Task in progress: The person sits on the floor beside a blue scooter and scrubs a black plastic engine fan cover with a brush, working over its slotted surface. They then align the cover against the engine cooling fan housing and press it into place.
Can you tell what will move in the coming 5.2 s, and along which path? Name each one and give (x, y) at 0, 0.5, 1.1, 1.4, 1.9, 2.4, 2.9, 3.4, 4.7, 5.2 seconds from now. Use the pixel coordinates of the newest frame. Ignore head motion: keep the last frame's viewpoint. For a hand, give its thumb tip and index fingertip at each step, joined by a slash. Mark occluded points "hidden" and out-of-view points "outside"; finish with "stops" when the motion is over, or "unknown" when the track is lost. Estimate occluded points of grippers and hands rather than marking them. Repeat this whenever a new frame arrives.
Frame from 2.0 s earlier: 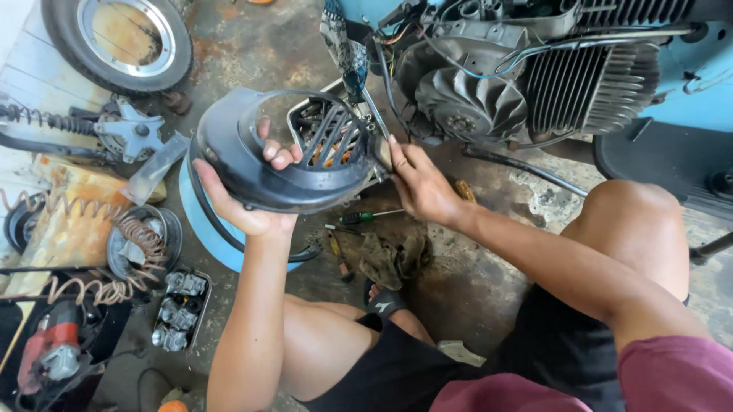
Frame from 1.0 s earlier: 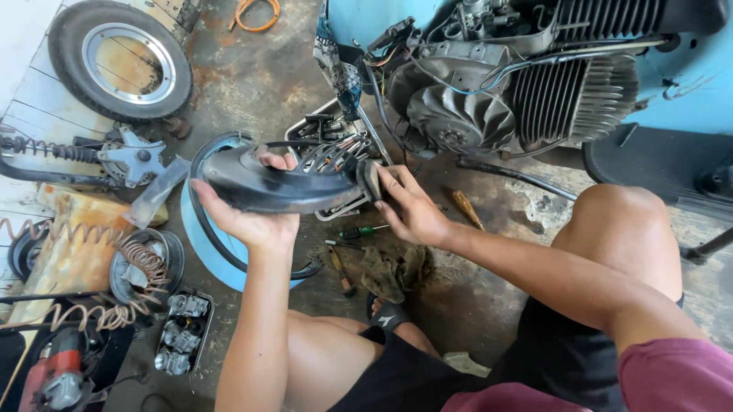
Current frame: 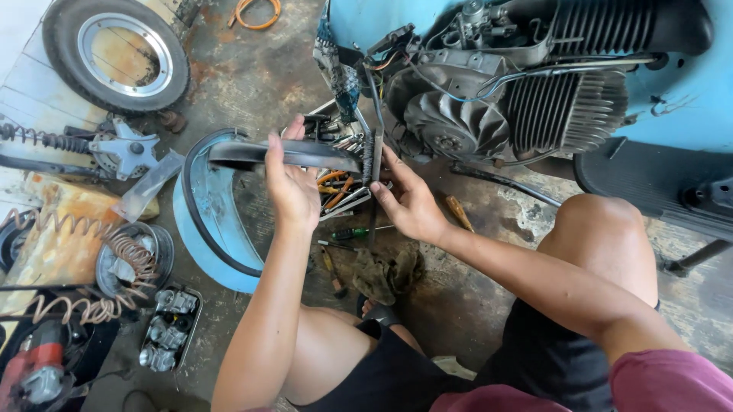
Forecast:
black slotted plastic fan cover: (286, 154) (295, 170) (287, 169) (282, 167) (284, 169) (281, 168) (279, 166) (280, 165) (286, 165) (278, 152)
wooden-handled scrub brush: (376, 172) (380, 176) (362, 198) (352, 203) (356, 204) (368, 194) (368, 192) (361, 200) (391, 173) (377, 181)
left hand: (269, 133)/(281, 119) (231, 151)/(271, 141) (265, 155)/(280, 137) (265, 155)/(278, 135) (262, 158)/(274, 136) (254, 158)/(266, 134) (253, 157)/(265, 135) (254, 154)/(267, 132) (211, 161)/(245, 129) (196, 168)/(244, 128)
right hand: (374, 186)/(380, 141) (386, 191)/(375, 156) (370, 207)/(362, 182) (366, 209)/(353, 184) (371, 208)/(359, 187) (384, 197)/(369, 176) (387, 197)/(371, 174) (380, 204)/(365, 183) (392, 188)/(395, 149) (379, 195)/(381, 154)

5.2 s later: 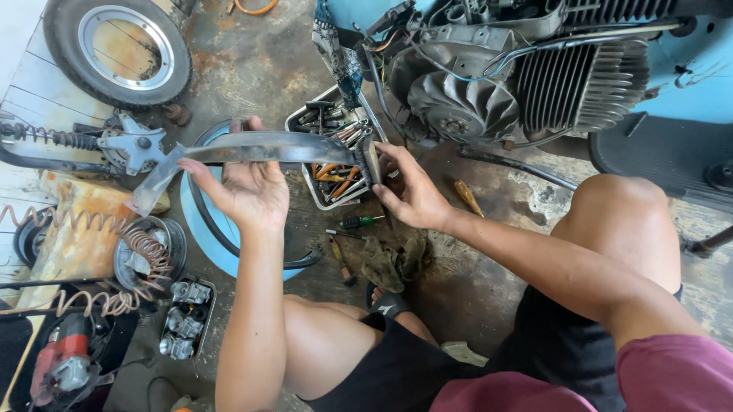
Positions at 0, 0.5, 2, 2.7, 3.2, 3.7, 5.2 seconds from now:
black slotted plastic fan cover: (269, 148) (267, 151) (273, 163) (261, 158) (265, 167) (269, 170) (275, 156)
wooden-handled scrub brush: (373, 172) (365, 166) (352, 201) (362, 187) (360, 194) (355, 199) (352, 206)
left hand: (186, 170)/(233, 126) (203, 160)/(229, 129) (237, 153)/(259, 129) (234, 159)/(248, 122) (230, 161)/(249, 128) (230, 159)/(255, 130) (258, 153)/(266, 116)
right hand: (377, 186)/(375, 143) (369, 184)/(369, 138) (370, 200)/(358, 192) (377, 193)/(366, 183) (375, 197)/(361, 183) (372, 199)/(362, 190) (369, 211)/(355, 199)

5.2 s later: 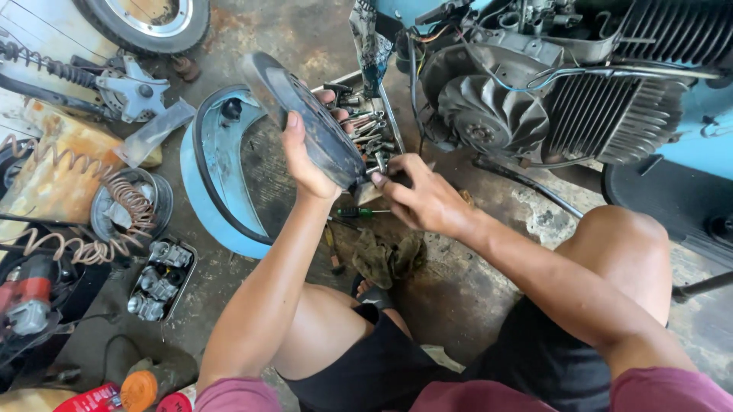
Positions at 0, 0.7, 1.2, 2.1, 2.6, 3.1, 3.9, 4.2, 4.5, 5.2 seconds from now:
black slotted plastic fan cover: (305, 122) (304, 127) (304, 121) (306, 119) (313, 121) (314, 121) (326, 112) (330, 109) (328, 107) (306, 118)
wooden-handled scrub brush: (371, 190) (379, 186) (384, 180) (404, 169) (409, 166) (402, 170) (385, 166) (384, 157) (381, 153) (398, 171)
left hand: (291, 116)/(302, 80) (291, 110)/(305, 87) (294, 108)/(308, 82) (260, 118)/(294, 74) (252, 115)/(300, 76) (249, 113)/(305, 74) (275, 125)/(332, 74) (286, 130)/(335, 77) (278, 123)/(335, 72) (251, 109)/(304, 73)
right hand: (388, 198)/(377, 183) (396, 191)/(388, 178) (400, 184)/(390, 174) (407, 187)/(402, 151) (408, 184)/(416, 140) (406, 185)/(407, 148) (382, 182)/(382, 159) (380, 175)/(383, 154) (378, 173)/(380, 153) (408, 190)/(401, 147)

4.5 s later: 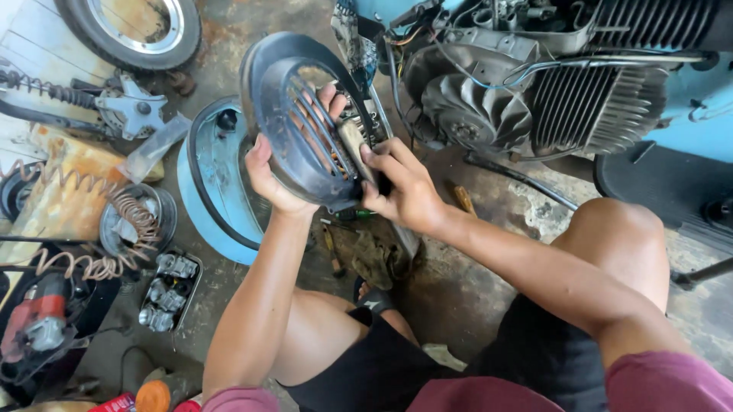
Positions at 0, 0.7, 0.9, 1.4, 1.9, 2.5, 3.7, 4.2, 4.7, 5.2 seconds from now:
black slotted plastic fan cover: (305, 120) (285, 132) (290, 142) (294, 143) (264, 123) (251, 127) (278, 144) (281, 146) (279, 143) (274, 146)
wooden-handled scrub brush: (363, 160) (383, 176) (376, 180) (363, 192) (382, 171) (363, 186) stops
left hand: (255, 140)/(309, 85) (231, 128)/(279, 89) (240, 125)/(282, 95) (260, 129)/(284, 98) (227, 146)/(253, 81) (238, 151)/(242, 92) (251, 128)/(273, 110) (251, 128)/(279, 110) (251, 124)/(284, 109) (245, 130)/(275, 109)
right hand: (361, 180)/(362, 160) (395, 193)/(384, 152) (390, 192)/(376, 161) (376, 193)/(364, 175) (396, 191)/(381, 151) (367, 208)/(370, 195) (375, 199)/(367, 195) (375, 202)/(367, 199) (372, 201)/(363, 195) (376, 193)/(366, 188)

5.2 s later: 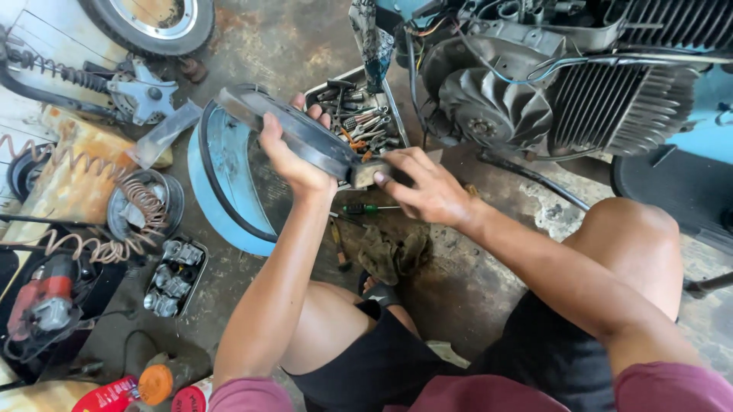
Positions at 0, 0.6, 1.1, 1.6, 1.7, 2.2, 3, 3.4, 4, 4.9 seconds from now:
black slotted plastic fan cover: (286, 134) (307, 115) (289, 111) (282, 110) (274, 106) (252, 111) (283, 115) (291, 120) (305, 128) (303, 123)
wooden-handled scrub brush: (372, 174) (423, 137) (381, 180) (379, 176) (372, 182) (375, 177) (413, 151) (405, 152) (386, 180) (388, 180)
left hand: (259, 116)/(288, 96) (251, 131)/(293, 71) (263, 137)/(288, 73) (266, 139)/(275, 70) (269, 145)/(276, 72) (282, 157)/(265, 78) (248, 158)/(266, 76) (254, 146)/(276, 81) (282, 118)/(307, 92) (290, 121)/(304, 85)
right hand: (389, 185)/(380, 180) (424, 157)/(431, 132) (402, 191)/(394, 186) (396, 190)/(393, 187) (386, 200)/(390, 199) (384, 201)/(383, 193) (419, 175)/(419, 154) (416, 171)/(417, 137) (401, 178)/(402, 175) (404, 185)/(393, 171)

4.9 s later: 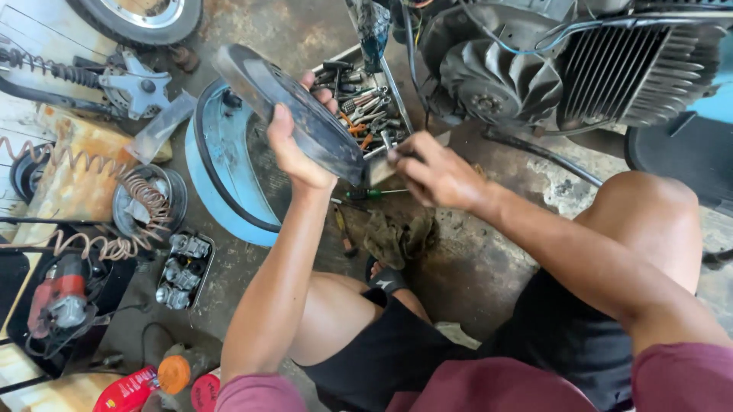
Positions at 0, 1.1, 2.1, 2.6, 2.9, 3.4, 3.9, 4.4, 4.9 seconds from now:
black slotted plastic fan cover: (291, 114) (271, 109) (451, 108) (487, 103) (440, 104) (400, 137) (394, 168) (346, 209) (347, 198)
wooden-handled scrub brush: (384, 169) (379, 177) (527, 177) (547, 187) (531, 191) (537, 151) (510, 137) (489, 125) (465, 139)
left hand: (276, 113)/(289, 74) (281, 137)/(281, 75) (413, 147)/(428, 47) (453, 153)/(476, 17) (397, 122)/(442, 47) (355, 140)/(411, 65) (407, 233)/(431, 162) (274, 234)/(351, 164) (254, 218)/(346, 165)
right hand: (400, 173)/(388, 160) (384, 196)/(386, 179) (537, 219)/(546, 176) (553, 229)/(564, 187) (541, 228)/(548, 192) (533, 182)/(547, 133) (510, 156)/(525, 108) (492, 145)/(501, 107) (466, 154)/(475, 119)

